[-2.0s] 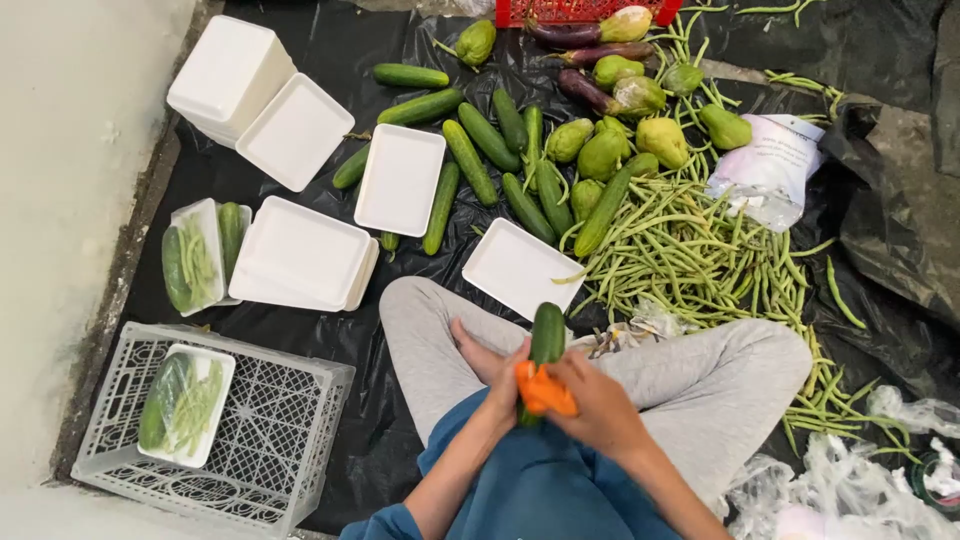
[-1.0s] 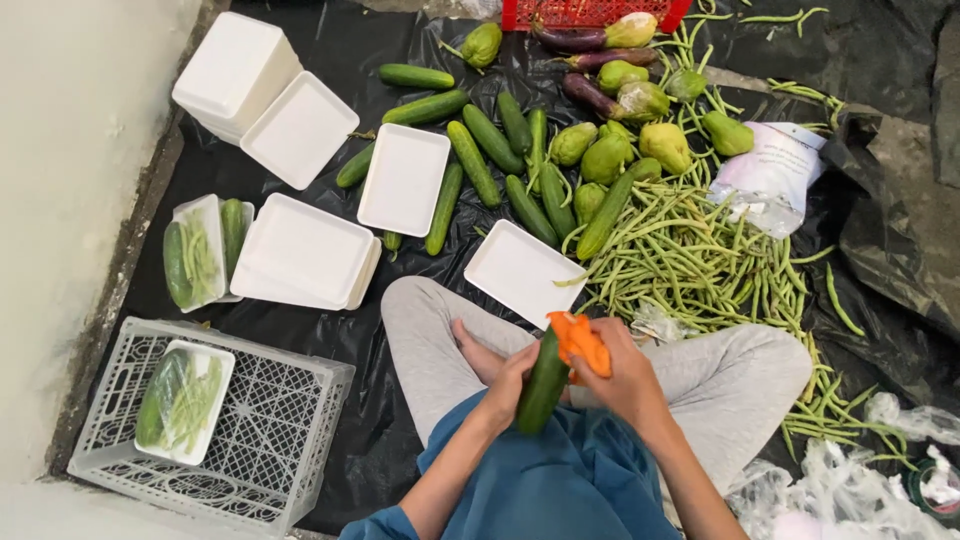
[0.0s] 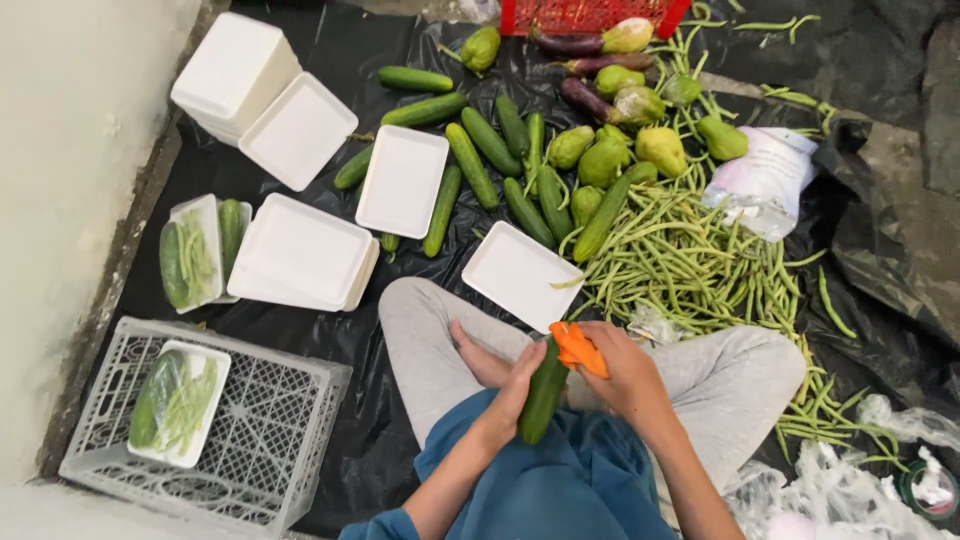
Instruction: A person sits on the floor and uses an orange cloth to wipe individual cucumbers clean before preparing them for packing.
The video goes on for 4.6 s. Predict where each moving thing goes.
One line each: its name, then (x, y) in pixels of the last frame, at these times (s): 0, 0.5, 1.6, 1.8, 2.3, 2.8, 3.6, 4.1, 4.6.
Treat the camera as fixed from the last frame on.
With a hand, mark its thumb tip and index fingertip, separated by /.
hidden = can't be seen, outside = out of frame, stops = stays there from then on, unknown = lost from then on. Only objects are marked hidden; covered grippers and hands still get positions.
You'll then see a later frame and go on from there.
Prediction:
dark green cucumber: (545, 387) (548, 375) (544, 368) (545, 362) (560, 382) (559, 379) (561, 381) (548, 358) (548, 359)
orange cloth: (578, 349) (543, 415) (541, 401) (540, 418) (562, 385) (558, 373) (569, 357) (550, 373) (556, 376)
left hand: (550, 336)/(550, 339) (536, 347)/(560, 366) (545, 345)/(565, 357) (543, 346)/(564, 351) (548, 361)/(569, 348) (550, 359)/(573, 359) (551, 360)/(572, 345) (535, 335)/(555, 347) (527, 334)/(546, 340)
right hand: (577, 370)/(579, 333) (544, 430)/(542, 398) (535, 421)/(539, 384) (527, 437)/(532, 409) (559, 367)/(568, 350) (544, 376)/(569, 344) (576, 358)/(585, 334) (545, 383)/(556, 358) (562, 375)/(562, 359)

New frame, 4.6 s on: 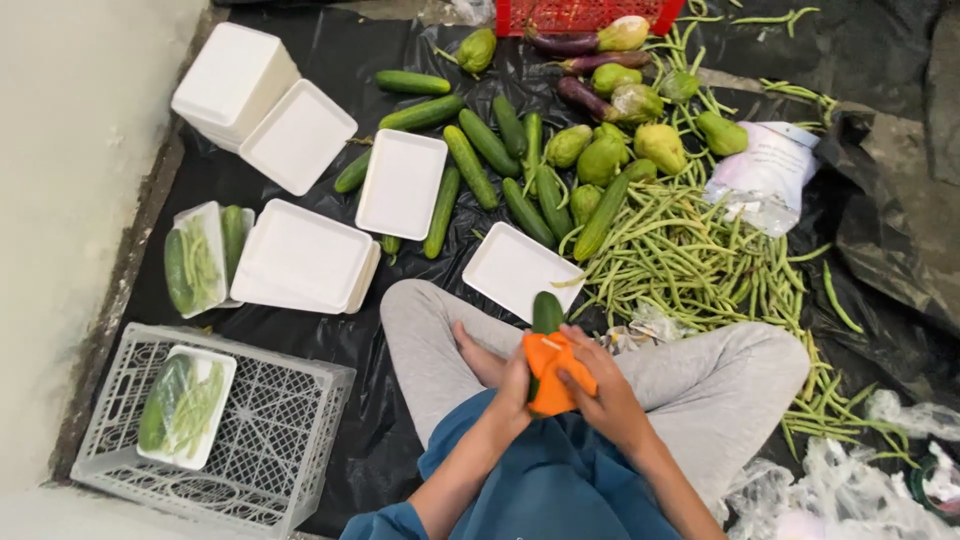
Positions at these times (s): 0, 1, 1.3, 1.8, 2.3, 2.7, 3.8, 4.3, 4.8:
dark green cucumber: (547, 355) (533, 331) (543, 337) (562, 349) (559, 333) (600, 356) (575, 360) (582, 377) (568, 373)
orange cloth: (554, 372) (553, 373) (557, 383) (580, 334) (553, 333) (577, 361) (567, 367) (601, 344) (560, 343)
left hand: (526, 330)/(545, 337) (516, 310)/(504, 283) (548, 327)/(533, 297) (560, 324)/(560, 295) (556, 322)/(556, 297) (524, 301)/(539, 293) (540, 314)/(582, 321) (568, 341)/(591, 354) (542, 329)/(555, 323)
right hand: (559, 371)/(559, 355) (565, 376)/(565, 343) (568, 359)/(561, 333) (595, 305)/(591, 307) (572, 323)/(579, 294) (618, 328)/(596, 328) (578, 323)/(578, 296) (627, 309)/(636, 307) (566, 333)/(574, 307)

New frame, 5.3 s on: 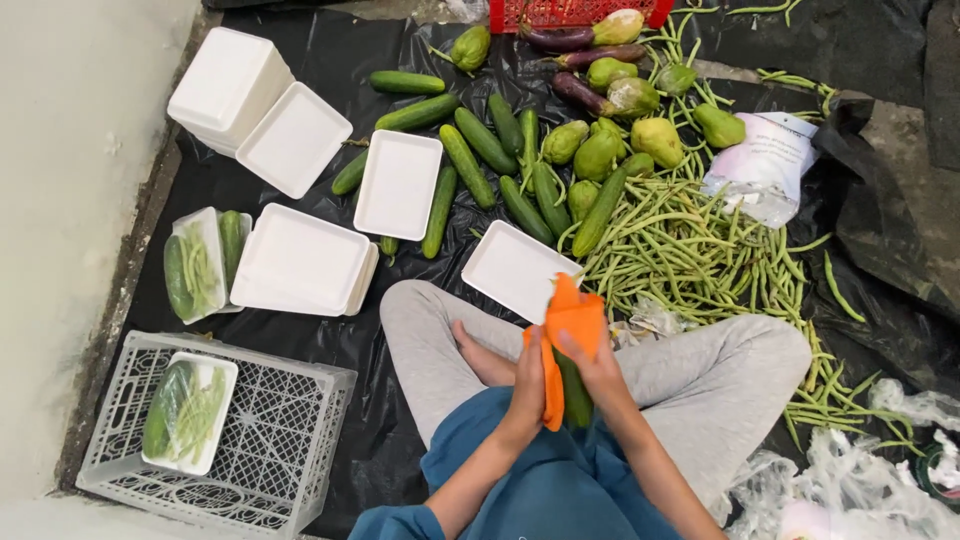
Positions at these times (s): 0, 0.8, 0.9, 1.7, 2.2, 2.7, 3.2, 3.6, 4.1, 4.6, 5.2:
dark green cucumber: (573, 364) (581, 330) (589, 334) (585, 363) (612, 334) (587, 329) (614, 319) (633, 323) (651, 319) (637, 327) (589, 335)
orange cloth: (567, 333) (527, 329) (530, 331) (543, 384) (572, 401) (563, 408) (571, 397) (531, 295) (530, 344) (562, 295) (580, 342)
left hand: (536, 327)/(562, 322) (486, 326)/(495, 315) (494, 326)/(500, 312) (535, 319)/(532, 350) (538, 335)/(468, 328) (564, 314)/(564, 330) (563, 335)/(564, 344) (528, 313)/(527, 317) (509, 327)/(502, 314) (562, 332)/(550, 344) (586, 361)/(572, 301)
right hand: (557, 319)/(589, 293) (566, 348)/(600, 315) (581, 359)/(601, 327) (618, 369)/(595, 342) (640, 314)/(653, 293) (567, 344)/(603, 305) (604, 325)/(628, 296) (628, 328)/(641, 298) (642, 330)/(666, 299) (619, 345)/(643, 309) (584, 367)/(606, 323)

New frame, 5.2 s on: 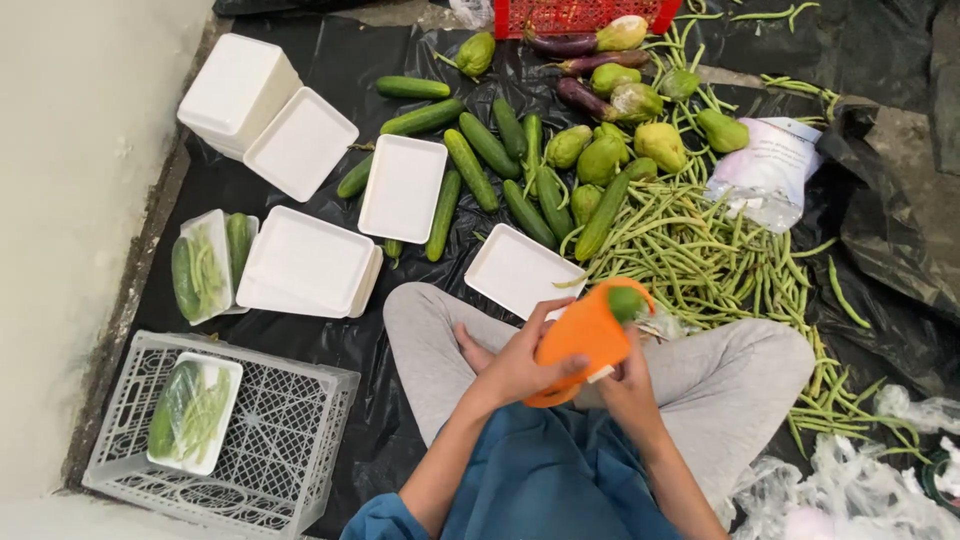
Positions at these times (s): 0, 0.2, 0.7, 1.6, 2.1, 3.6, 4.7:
dark green cucumber: (590, 337) (554, 344) (548, 370) (554, 371) (591, 369) (591, 363) (583, 367)
orange cloth: (581, 343) (558, 374) (562, 402) (552, 384) (590, 388) (582, 380) (574, 387)
left hand: (586, 362)/(573, 304) (558, 332)/(563, 306) (532, 323)/(564, 325) (548, 332)/(563, 323) (580, 338)/(587, 352) (548, 328)/(556, 336) (535, 350)/(541, 339)
right hand: (584, 370)/(606, 327) (581, 338)/(578, 333) (572, 336)/(558, 331) (575, 326)/(568, 306) (645, 304)/(617, 331) (608, 339)/(612, 328) (599, 324)/(608, 327)

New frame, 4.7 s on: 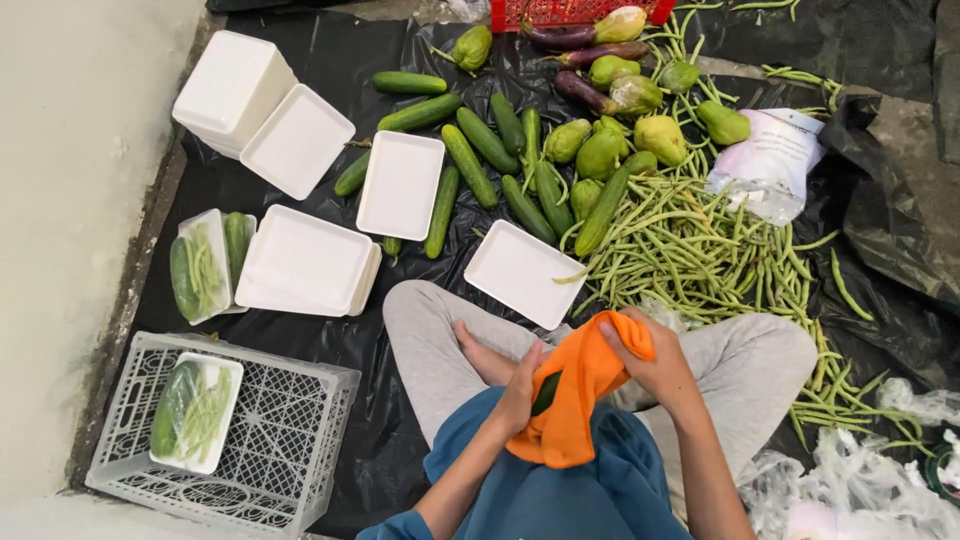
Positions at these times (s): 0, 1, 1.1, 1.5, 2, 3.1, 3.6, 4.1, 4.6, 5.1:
dark green cucumber: (585, 368) (592, 376) (592, 376) (603, 369) (580, 364) (573, 379) (539, 357) (537, 362) (602, 357) (596, 357)
orange cloth: (576, 387) (591, 388) (591, 386) (602, 377) (586, 382) (590, 415) (532, 399) (493, 323) (554, 354) (568, 399)
left hand: (537, 350)/(542, 338) (576, 360)/(588, 361) (575, 360)/(588, 357) (583, 386)/(593, 378) (533, 354)/(561, 349) (549, 360)/(590, 365) (508, 353)/(538, 340) (466, 329)/(480, 325) (523, 347)/(526, 332) (554, 380)/(559, 351)
right hand: (601, 325)/(610, 327) (620, 322)/(634, 352) (612, 323)/(636, 353) (641, 303)/(654, 337) (645, 337)/(591, 324) (574, 381)/(575, 341) (530, 384)/(543, 336) (539, 401)/(542, 347) (618, 370)/(625, 340) (575, 387)/(575, 366)

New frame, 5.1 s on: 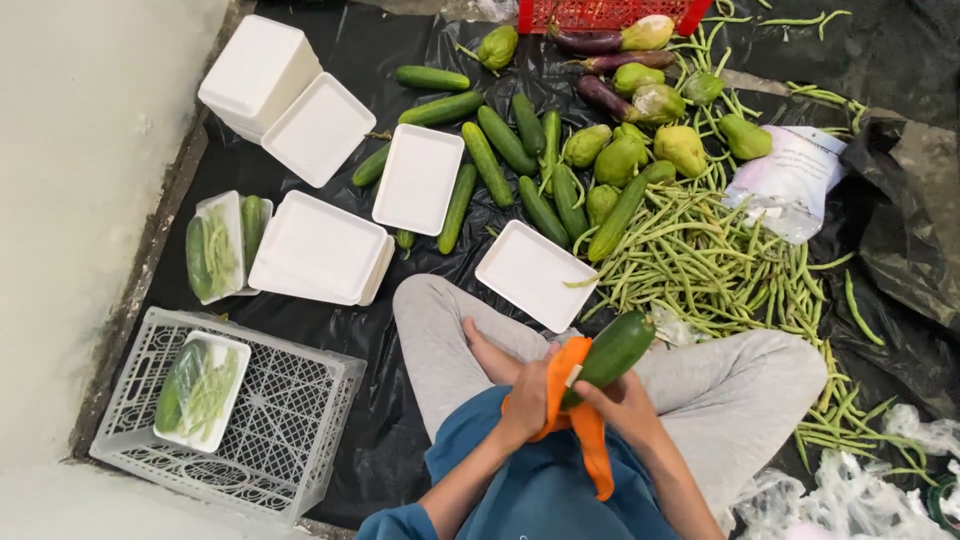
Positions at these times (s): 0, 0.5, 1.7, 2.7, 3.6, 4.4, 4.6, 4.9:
dark green cucumber: (605, 361) (633, 347) (585, 390) (572, 361) (506, 327) (554, 341) (564, 341) (566, 351)
orange cloth: (574, 402) (554, 383) (545, 377) (575, 412) (551, 379) (558, 392) (555, 386) (566, 396)
left hand: (562, 383)/(568, 353) (542, 337)/(566, 333) (529, 327)/(523, 359) (529, 348)/(574, 342) (481, 310)/(472, 316) (537, 348)/(556, 332) (523, 345)/(541, 335) (532, 315)/(528, 316)
right hand: (582, 391)/(583, 370) (630, 347)/(621, 326) (607, 439)/(582, 372) (564, 339)/(567, 295) (601, 393)/(586, 367) (551, 381)/(568, 340) (550, 384)/(565, 354) (557, 390)/(569, 383)

